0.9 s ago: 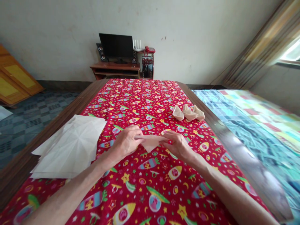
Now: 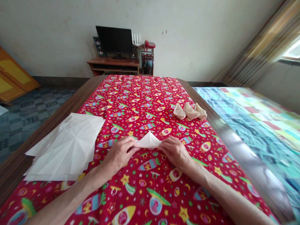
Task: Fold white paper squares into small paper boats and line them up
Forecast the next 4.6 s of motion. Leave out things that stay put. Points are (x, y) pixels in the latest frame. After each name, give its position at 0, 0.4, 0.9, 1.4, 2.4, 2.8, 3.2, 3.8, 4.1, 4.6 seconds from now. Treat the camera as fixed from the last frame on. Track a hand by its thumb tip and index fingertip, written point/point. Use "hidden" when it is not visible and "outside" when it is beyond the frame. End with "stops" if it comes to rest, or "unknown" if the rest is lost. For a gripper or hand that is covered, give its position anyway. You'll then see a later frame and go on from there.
folded white paper: (150, 141) (150, 141) (150, 141) (149, 140) (150, 141) (149, 140) (149, 139) (149, 139) (147, 137) (140, 134)
left hand: (138, 147)/(138, 149) (137, 141)/(134, 145) (139, 142)/(145, 137) (156, 161)/(161, 145) (133, 154)/(140, 144) (144, 145)/(148, 137) (144, 145)/(148, 139) (143, 143)/(147, 140) (143, 140)/(145, 129) (147, 137)/(148, 126)
right hand: (160, 148)/(160, 150) (162, 143)/(167, 148) (161, 142)/(167, 148) (163, 141)/(164, 141) (164, 156)/(157, 151) (153, 147)/(153, 146) (153, 147)/(154, 147) (155, 146)/(151, 142) (153, 141)/(154, 142) (150, 141)/(149, 141)

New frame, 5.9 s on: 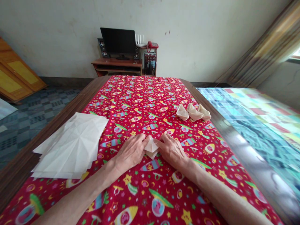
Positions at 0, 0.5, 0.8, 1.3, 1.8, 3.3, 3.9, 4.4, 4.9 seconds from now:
left hand: (145, 146)/(152, 138) (144, 151)/(153, 147) (142, 151)/(152, 148) (144, 153)/(149, 149) (144, 154)/(150, 150) (142, 145)/(141, 148) (141, 144)/(141, 145) (141, 153)/(155, 144) (132, 156)/(149, 146)
right hand: (158, 144)/(157, 145) (158, 144)/(157, 145) (158, 149)/(155, 147) (158, 154)/(154, 152) (157, 157)/(153, 157) (156, 143)/(160, 146) (156, 143)/(160, 145) (157, 143)/(159, 144) (166, 154)/(155, 147)

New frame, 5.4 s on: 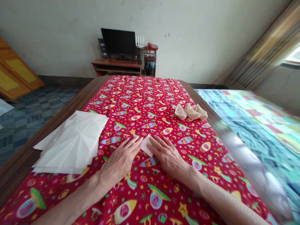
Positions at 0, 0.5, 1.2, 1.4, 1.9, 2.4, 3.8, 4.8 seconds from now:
folded white paper: (148, 146) (149, 145) (152, 135) (151, 138) (149, 145) (148, 145) (148, 144) (147, 140)
left hand: (130, 153)/(144, 144) (141, 141)/(139, 145) (145, 136)/(143, 125) (146, 139)/(145, 128) (143, 144)/(149, 138) (148, 147)/(146, 143) (142, 152)/(147, 147) (143, 145)/(141, 148)
right hand: (159, 155)/(148, 146) (158, 153)/(151, 147) (157, 132)/(155, 134) (156, 135)/(156, 138) (154, 142)/(153, 143) (156, 144)/(151, 143) (155, 152)/(149, 147) (154, 141)/(154, 144)

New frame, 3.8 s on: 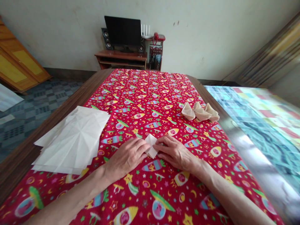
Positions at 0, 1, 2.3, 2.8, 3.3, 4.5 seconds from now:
folded white paper: (151, 146) (150, 141) (151, 141) (151, 141) (150, 141) (150, 138)
left hand: (145, 154)/(150, 148) (146, 146)/(143, 150) (150, 156)/(158, 144) (149, 157)/(156, 145) (137, 155)/(143, 146) (151, 140)/(153, 130)
right hand: (159, 155)/(152, 149) (158, 143)/(157, 146) (157, 140)/(162, 144) (157, 148)/(153, 145) (161, 148)/(155, 145) (155, 140)/(156, 142)

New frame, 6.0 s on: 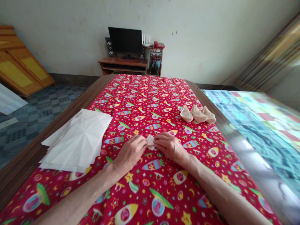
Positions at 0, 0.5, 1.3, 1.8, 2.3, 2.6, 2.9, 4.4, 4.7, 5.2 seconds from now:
left hand: (146, 145)/(148, 147) (147, 141)/(145, 143) (147, 142)/(144, 143) (149, 140)/(147, 142) (145, 143)/(145, 145) (145, 141)/(143, 143) (144, 142)/(142, 142) (145, 140)/(141, 140) (142, 137)/(143, 137) (150, 138)/(149, 141)
right hand: (155, 144)/(152, 146) (153, 140)/(156, 142) (154, 142)/(157, 148) (153, 142)/(153, 137) (155, 142)/(155, 144) (154, 141)/(154, 143) (154, 139)/(156, 144) (153, 141)/(157, 142) (155, 141)/(157, 143) (154, 141)/(155, 140)

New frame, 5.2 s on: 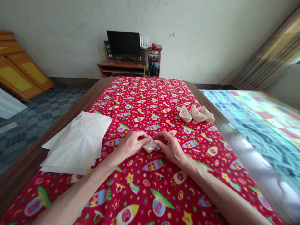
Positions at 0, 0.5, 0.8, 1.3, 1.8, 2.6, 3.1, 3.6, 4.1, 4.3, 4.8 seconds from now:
folded white paper: (150, 145) (151, 139) (149, 134) (151, 132) (153, 137) (155, 136) (152, 139) (153, 138) (152, 138) (151, 144) (154, 149)
left hand: (150, 138)/(148, 141) (149, 134)/(148, 136) (144, 129)/(142, 131) (138, 129)/(137, 131) (142, 141)/(156, 134) (151, 150)/(158, 140) (140, 151)/(147, 142) (145, 140)/(149, 131) unknown
right hand: (153, 142)/(154, 140) (160, 133)/(159, 136) (163, 131)/(162, 134) (166, 130)/(165, 134) (164, 134)/(166, 137) (163, 149)/(155, 139) (162, 147)/(158, 142) (163, 140)/(161, 136) (159, 151)/(158, 154) (157, 153)/(156, 149) (160, 145)/(164, 151)

